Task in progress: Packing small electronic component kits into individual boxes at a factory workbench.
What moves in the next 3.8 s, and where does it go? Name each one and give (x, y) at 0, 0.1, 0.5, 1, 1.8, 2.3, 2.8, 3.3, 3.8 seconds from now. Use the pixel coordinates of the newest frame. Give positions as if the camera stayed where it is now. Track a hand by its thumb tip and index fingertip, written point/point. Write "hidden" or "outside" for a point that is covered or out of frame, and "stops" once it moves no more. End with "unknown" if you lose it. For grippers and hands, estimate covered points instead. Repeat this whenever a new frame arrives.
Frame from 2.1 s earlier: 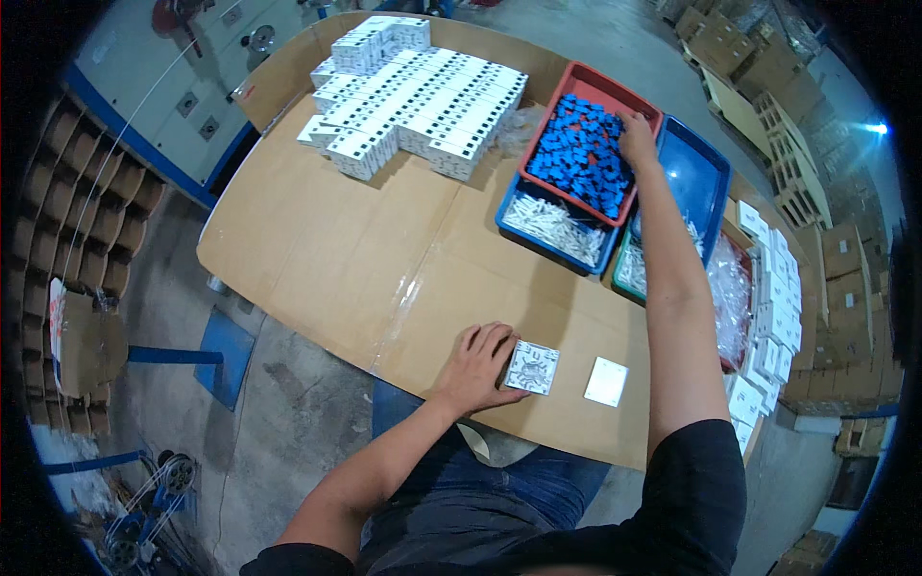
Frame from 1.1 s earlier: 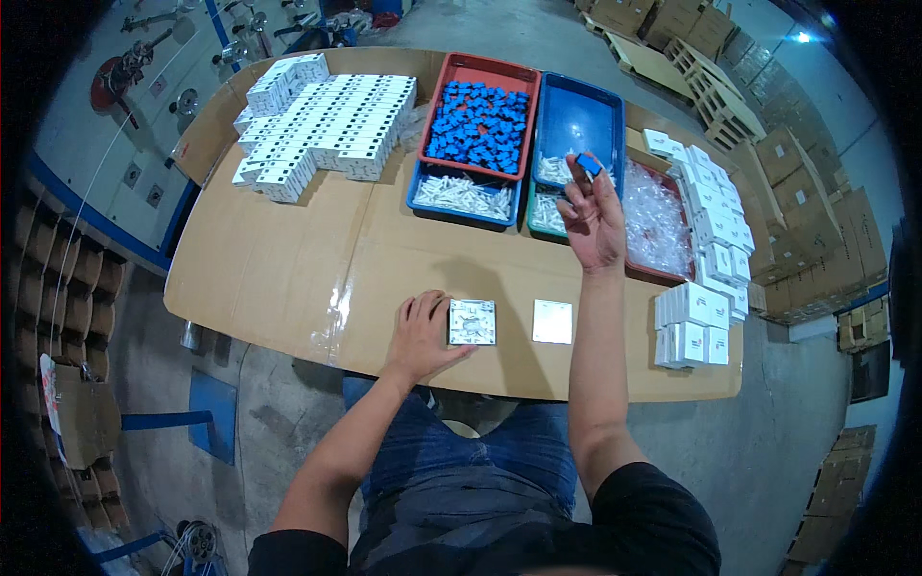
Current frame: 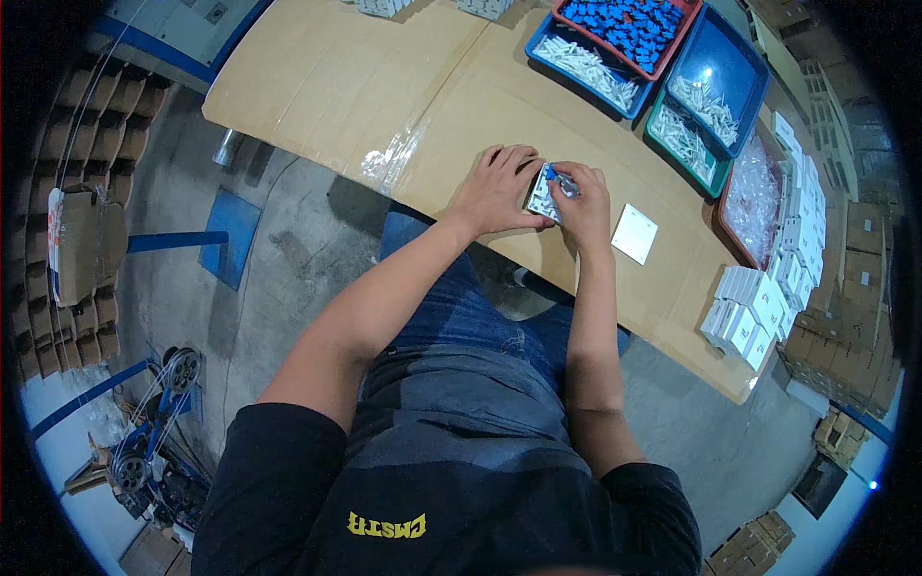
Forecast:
small blue connector: (550, 173) (549, 171) (549, 171) (548, 168) (546, 163) (576, 173) (603, 191) (601, 190) (609, 215)
white square plastic box base: (547, 196) (547, 196) (547, 196) (547, 196) (547, 196) (560, 196) (579, 211) (579, 210) (591, 227)
white square plastic lid: (634, 233) (634, 233) (634, 233) (634, 233) (636, 227) (642, 244) (675, 264) (671, 264) (675, 276)
left hand: (548, 221)/(542, 160) (549, 220)/(541, 159) (549, 220)/(542, 160) (546, 218)/(543, 159) (548, 211)/(541, 153) (535, 155)/(583, 164) (547, 153)/(610, 176) (551, 151)/(608, 176) (571, 169)/(614, 198)
right hand: (553, 184)/(558, 169) (552, 184)/(557, 169) (552, 185)/(556, 169) (543, 188)/(557, 157) (627, 238)/(653, 240) (651, 242)/(649, 228) (673, 268)/(679, 231) (702, 265)/(695, 218) (707, 270)/(682, 218)

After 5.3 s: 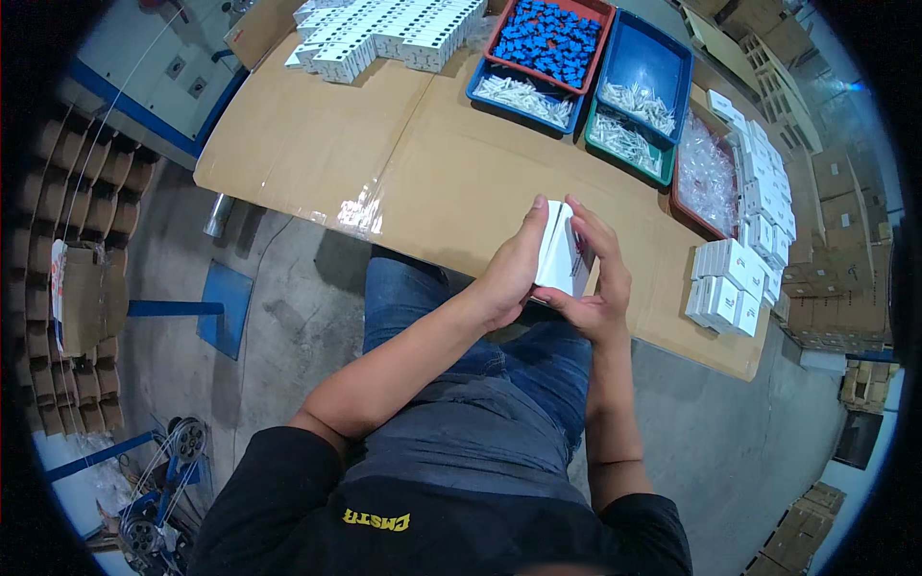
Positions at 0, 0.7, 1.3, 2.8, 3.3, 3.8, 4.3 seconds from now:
white square plastic box base: (549, 248) (553, 247) (560, 176) (546, 197) (565, 199) (554, 224) (550, 225)
white square plastic lid: (575, 256) (572, 253) (560, 171) (543, 214) (562, 216) (555, 238) (550, 239)
left hand: (536, 197)/(574, 217) (542, 196)/(582, 218) (542, 185)/(538, 156) (540, 229)/(544, 183) (547, 229)/(551, 177) (536, 245)/(553, 211) (527, 239)/(547, 208)
right hand: (530, 293)/(560, 223) (540, 294)/(564, 221) (556, 230)/(576, 201) (555, 232)/(572, 192) (569, 233)/(585, 200) (542, 251)/(563, 207) (541, 248)/(564, 214)

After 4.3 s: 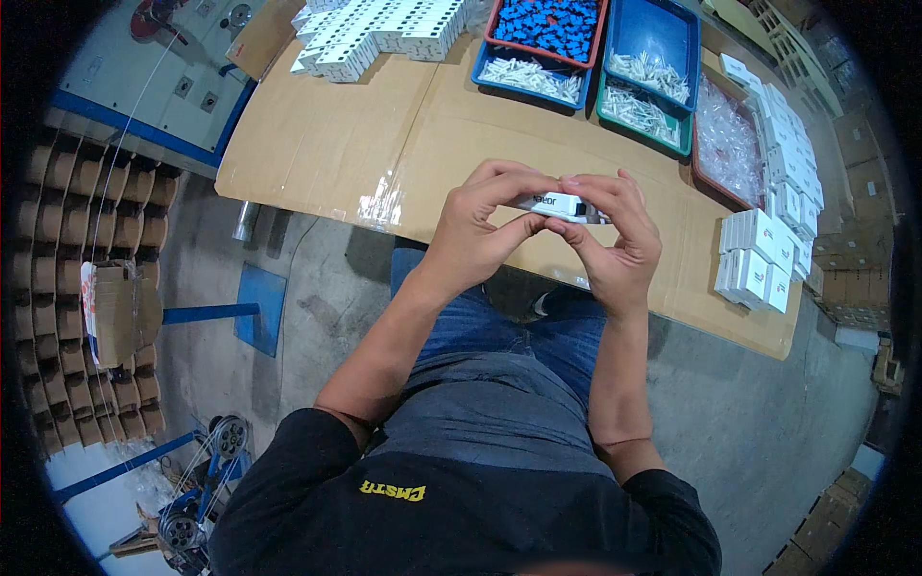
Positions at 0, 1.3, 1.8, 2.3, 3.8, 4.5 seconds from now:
white square plastic box base: (556, 203) (565, 195) (592, 140) (593, 139) (593, 114) (595, 116)
white square plastic lid: (558, 217) (563, 211) (589, 162) (589, 158) (578, 133) (583, 144)
left hand: (536, 219)/(552, 187) (542, 218)/(545, 176) (562, 169)/(561, 111) (570, 163)/(570, 110) (586, 168)/(543, 175) (536, 138)/(532, 135)
right hand: (549, 228)/(568, 191) (569, 228)/(587, 183) (596, 183)/(624, 127) (598, 176)/(621, 130) (591, 148)/(617, 125) (597, 151)/(622, 130)

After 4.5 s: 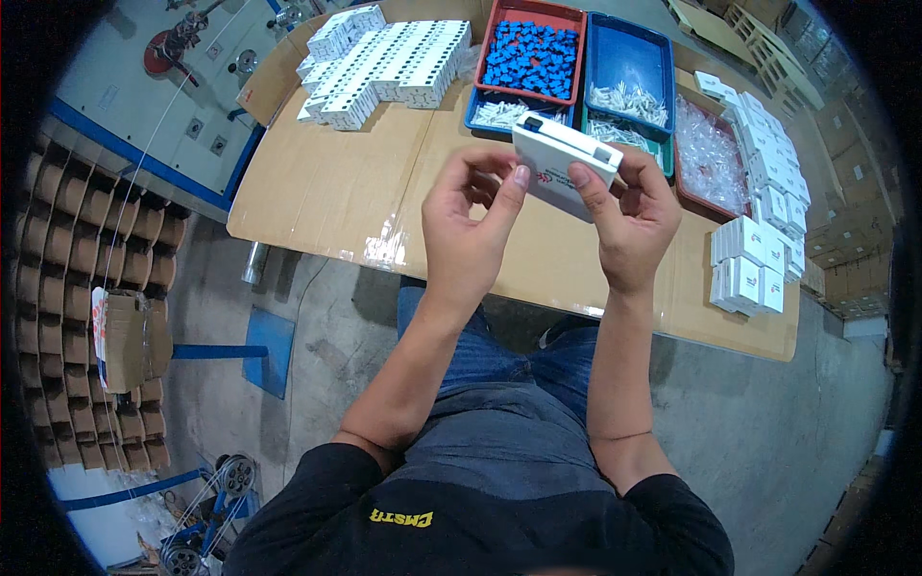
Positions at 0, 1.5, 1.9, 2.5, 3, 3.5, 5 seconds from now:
white square plastic box base: (569, 145) (519, 196) (531, 199) (541, 188) (531, 195) (528, 171) (461, 83)
white square plastic lid: (560, 171) (523, 210) (532, 212) (539, 208) (530, 208) (526, 197) hidden
left hand: (519, 170)/(516, 167) (529, 219)/(530, 176) (519, 219)/(527, 182) (512, 220)/(505, 174) (510, 216)/(500, 180) (508, 190)/(498, 159) (352, 194)/(341, 186)
right hand: (573, 176)/(594, 155) (535, 214)/(548, 169) (533, 222)/(546, 185) (538, 224)/(548, 180) (527, 225)/(538, 182) (546, 197)/(547, 172) (472, 87)/(476, 79)

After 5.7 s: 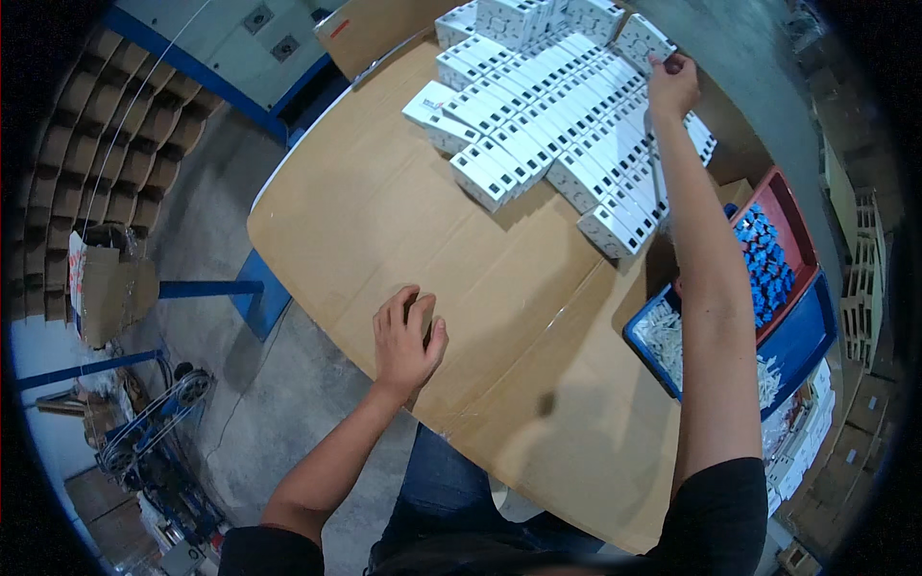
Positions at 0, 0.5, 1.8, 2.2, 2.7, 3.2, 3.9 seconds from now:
right hand: (647, 55)/(663, 60) (654, 69)/(668, 75) (559, 502)/(556, 496) (566, 497)/(563, 491) (608, 517)/(607, 510) (689, 556)/(697, 560) (697, 539)/(706, 545)

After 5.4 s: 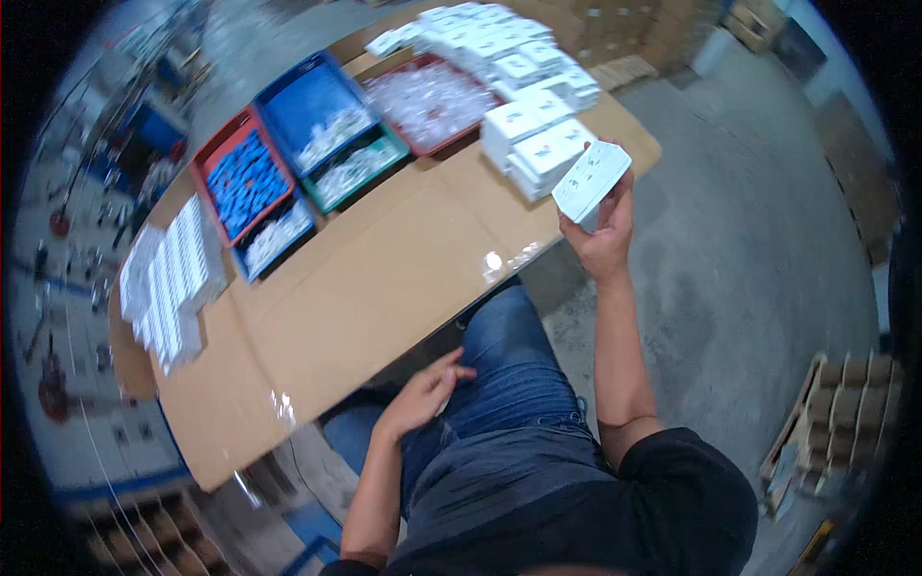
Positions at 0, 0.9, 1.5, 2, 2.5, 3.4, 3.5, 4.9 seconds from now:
white square plastic box with lid: (591, 183) (303, 351) (313, 348) (318, 352) (298, 363) (308, 376) (304, 367) (300, 376)
left hand: (457, 374)/(465, 364) (356, 332)/(316, 286) (306, 316)/(351, 300) (305, 325)/(342, 306) (306, 336)/(339, 314) (343, 342)/(346, 310) (333, 337)/(338, 306) (347, 354)/(315, 317)
right hand: (556, 216)/(606, 148) (362, 348)/(315, 283) (343, 346)/(322, 294) (334, 332)/(319, 309) (336, 370)/(305, 322) (367, 374)/(329, 320) (356, 359)/(322, 319) (367, 397)/(330, 323)

